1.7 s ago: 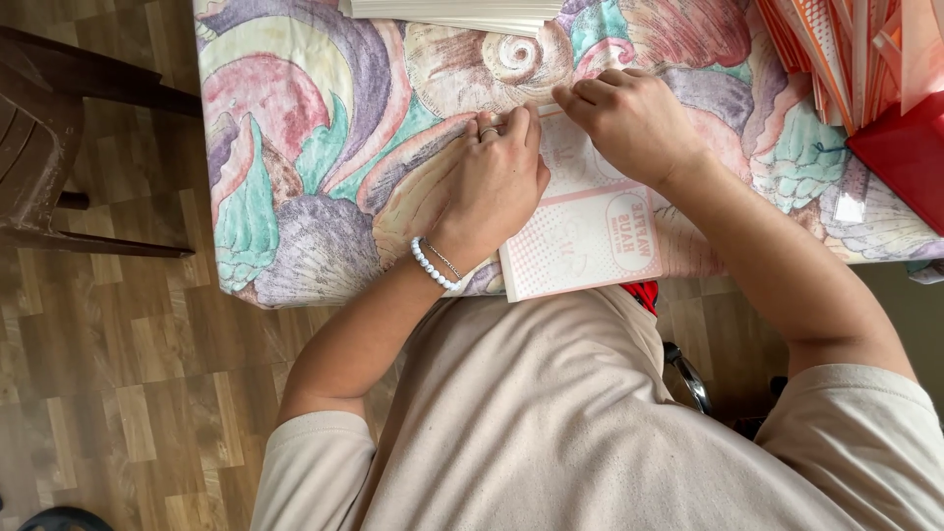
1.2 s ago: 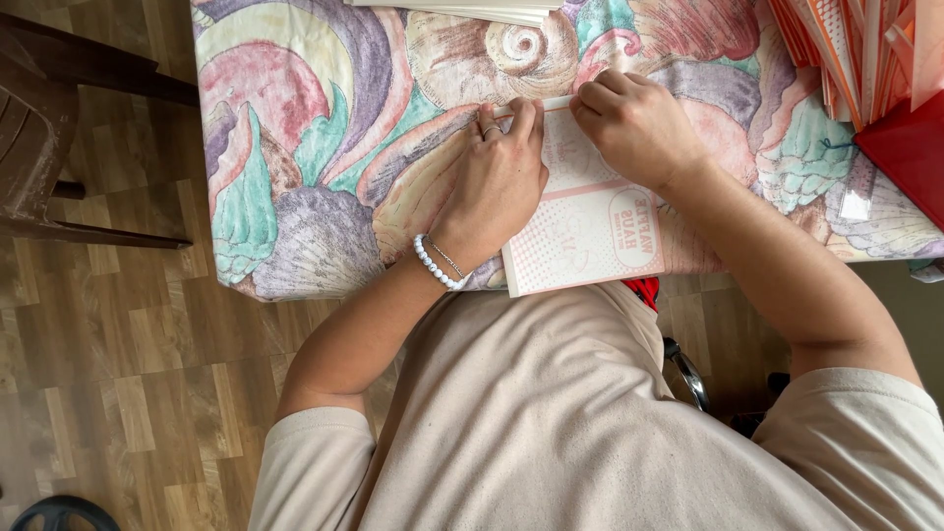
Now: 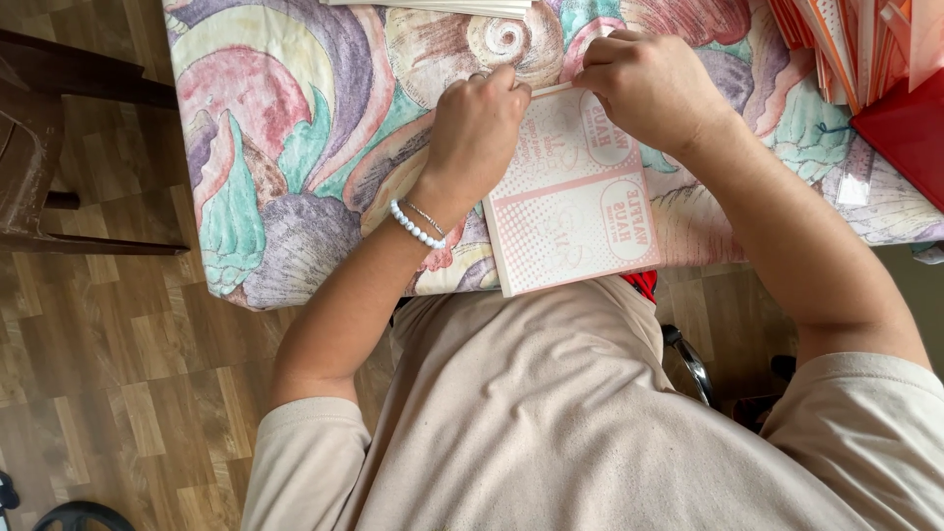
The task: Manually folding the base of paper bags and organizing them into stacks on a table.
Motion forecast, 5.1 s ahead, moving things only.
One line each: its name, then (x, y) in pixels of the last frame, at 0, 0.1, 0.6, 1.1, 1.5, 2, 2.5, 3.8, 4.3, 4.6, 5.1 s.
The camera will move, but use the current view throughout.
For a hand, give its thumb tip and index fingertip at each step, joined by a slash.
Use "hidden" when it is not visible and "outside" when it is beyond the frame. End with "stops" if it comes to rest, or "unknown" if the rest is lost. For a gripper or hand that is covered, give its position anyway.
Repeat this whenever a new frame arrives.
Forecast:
orange and white printed paper bag: (566, 186) (565, 187) (566, 187) (569, 186) (564, 188) (566, 186) (571, 186) (572, 193) (588, 144) (589, 163) (583, 159)
left hand: (517, 92)/(509, 126) (506, 108)/(517, 100) (501, 116)/(528, 90) (513, 118)/(527, 99) (517, 115)/(522, 109) (516, 108)/(523, 95) (538, 113)/(546, 76) (529, 100)/(555, 105) (440, 164)/(435, 97) (463, 197)/(470, 165) (460, 168)/(464, 142)
right hand: (622, 73)/(587, 89) (619, 77)/(603, 99) (613, 87)/(607, 112) (606, 91)/(607, 117) (584, 95)/(559, 93) (626, 94)/(615, 66) (622, 88)/(608, 91) (639, 106)/outside (607, 129)/(646, 99) (609, 129)/(651, 108) (646, 151)/(674, 107)

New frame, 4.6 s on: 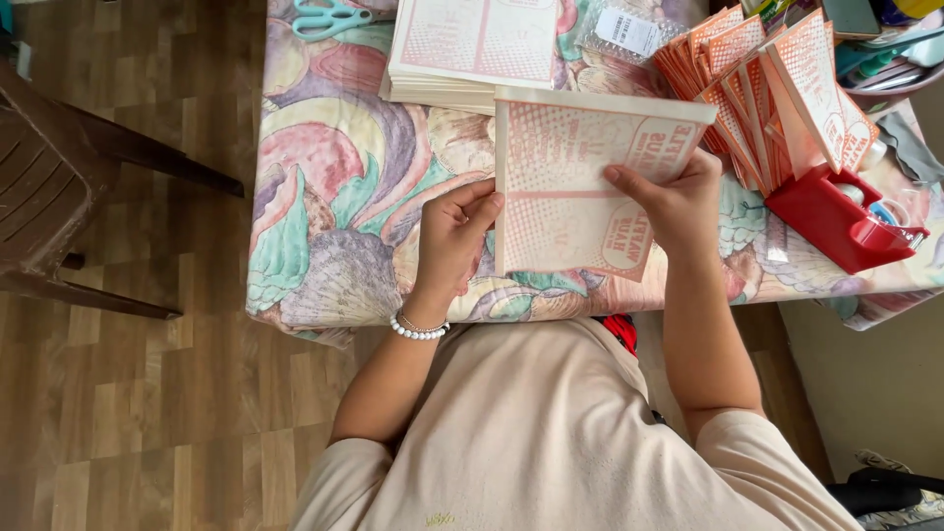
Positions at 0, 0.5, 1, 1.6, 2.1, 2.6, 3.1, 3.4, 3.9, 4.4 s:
orange and white printed paper bag: (586, 189) (580, 190) (574, 245) (556, 246) (584, 238) (585, 249) (583, 237) (582, 248) (579, 267) (561, 201)
left hand: (497, 202)/(502, 182) (490, 192)/(493, 176) (483, 195)/(492, 193) (535, 186)/(536, 143) (534, 222)/(524, 207) (534, 212)/(534, 192) (541, 220)/(533, 194) (538, 220)/(533, 194) (533, 235)/(532, 231) (510, 190)/(514, 180)
right hand: (597, 173)/(625, 160) (624, 187)/(640, 159) (652, 214)/(647, 205) (562, 236)/(578, 139) (581, 228)/(603, 170) (584, 216)/(611, 155) (610, 210)/(630, 192) (613, 221)/(631, 202) (636, 226)/(651, 188) (517, 244)/(534, 220)

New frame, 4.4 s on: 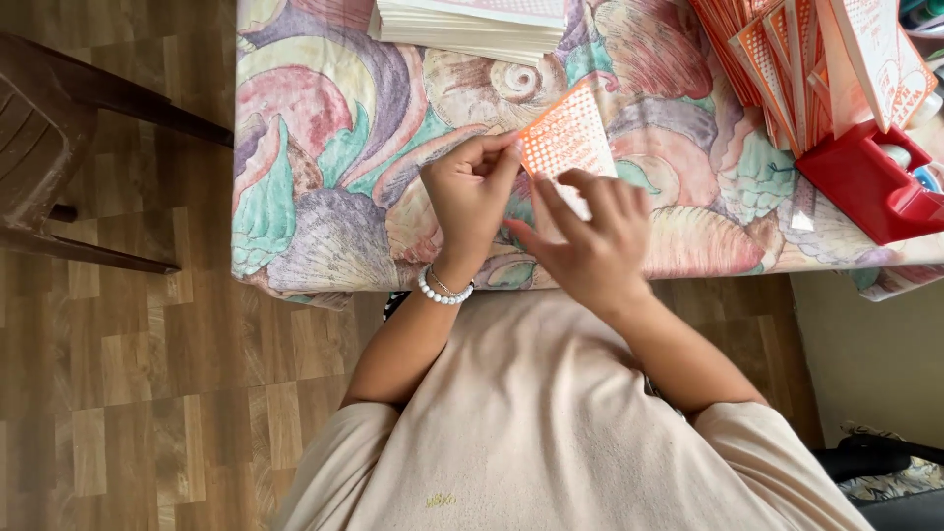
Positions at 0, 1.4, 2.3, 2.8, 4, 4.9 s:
orange and white printed paper bag: (569, 159) (555, 182) (552, 182) (549, 177) (553, 193) (874, 47)
left hand: (512, 146)/(517, 134) (499, 229)/(508, 180) (500, 226)/(504, 174) (502, 225)/(505, 175) (496, 232)/(517, 178) (441, 190)/(426, 159)
right hand: (518, 208)/(538, 181) (544, 220)/(535, 228) (635, 153)/(599, 134) (572, 199)/(550, 190) (534, 164)/(534, 128) outside

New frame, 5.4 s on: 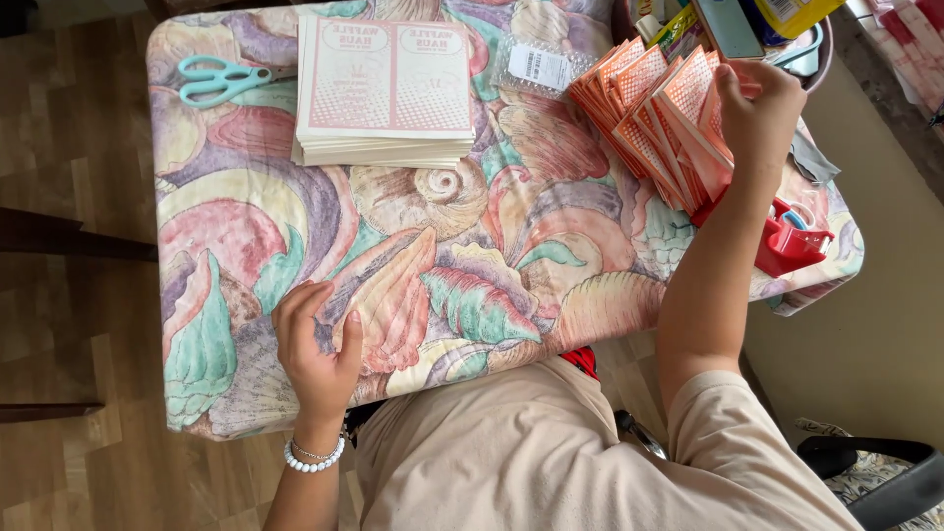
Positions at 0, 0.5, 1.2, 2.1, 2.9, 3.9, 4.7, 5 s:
orange and white printed paper bag: (711, 125) (708, 130) (688, 124) (684, 127) (718, 132) hidden hidden hidden
stack of folded orange paper bags: (679, 133) (679, 133) (664, 128) (678, 107) (537, 108) (607, 114) (614, 123) (609, 129)
left hand: (348, 312)/(331, 288) (415, 285)/(405, 258) (671, 151)/(612, 133) (666, 123)/(626, 71) (523, 114)/(507, 91) (540, 88)/(563, 98) (580, 141)/(576, 112) (600, 140)/(581, 117)
right hand: (722, 65)/(722, 63) (688, 119)/(720, 69) (663, 108)/(697, 103) (667, 127)/(705, 80) (752, 133)/(769, 133) (599, 146)/(605, 128) (628, 126)/(695, 45) (605, 124)/(600, 76)

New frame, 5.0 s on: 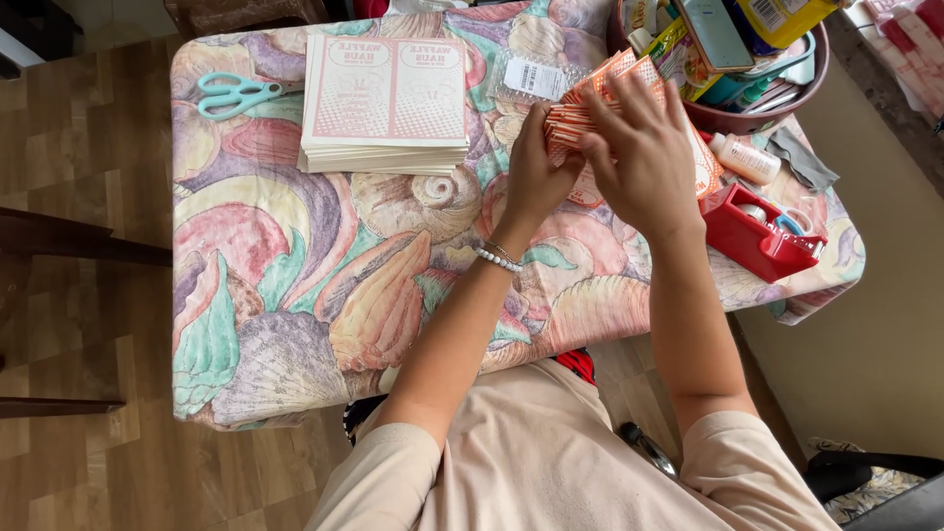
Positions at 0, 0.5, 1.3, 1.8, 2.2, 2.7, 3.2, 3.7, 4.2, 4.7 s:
stack of folded orange paper bags: (593, 136) (603, 134) (643, 127) (667, 149) (664, 150) (665, 150) (641, 143) (664, 151) stops
left hand: (585, 147)/(566, 125) (605, 139)/(577, 132) (628, 122)/(615, 103) (653, 128)/(673, 100) (647, 139)/(655, 100) (648, 147)/(651, 106) (566, 131)/(574, 89) (250, 131)/(243, 111) (385, 153)/(378, 140) (394, 156)/(385, 131)
right hand: (585, 131)/(582, 86) (586, 144)/(598, 72) (675, 116)/(666, 91) (683, 111)/(685, 98) (649, 114)/(657, 82) (644, 112)/(646, 94) (677, 91)/(685, 63) (399, 146)/(379, 139) (413, 113)/(416, 113) (413, 108)/(420, 117)

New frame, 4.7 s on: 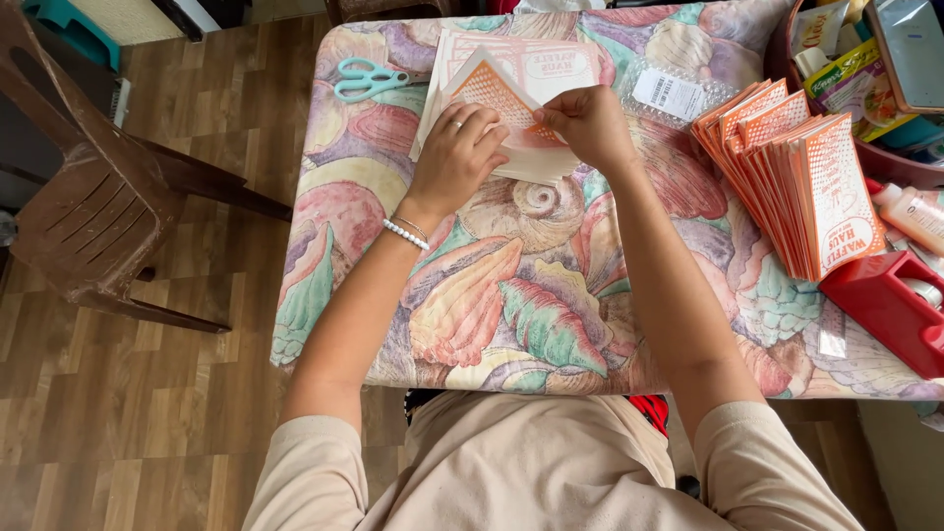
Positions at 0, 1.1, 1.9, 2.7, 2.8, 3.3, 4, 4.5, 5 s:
bunch of unfolded white printed sheets: (504, 97) (503, 86) (500, 96) (501, 108) (529, 156) (573, 212) (603, 212) (590, 211) (594, 213)
left hand: (507, 157)/(504, 132) (516, 159)/(518, 120) (514, 132)/(509, 133) (521, 126)/(493, 112) (513, 177)/(494, 150) (539, 220)/(524, 196) (512, 225)/(498, 206) (492, 229)/(494, 226) (505, 234)/(506, 227)
right hand: (536, 110)/(540, 121) (544, 100)/(536, 109) (523, 139)/(543, 139) (510, 217)/(502, 200) (518, 286)/(524, 244) (598, 252)/(647, 217) (625, 239)/(673, 221) (621, 239)/(661, 211) (624, 241)/(656, 212)

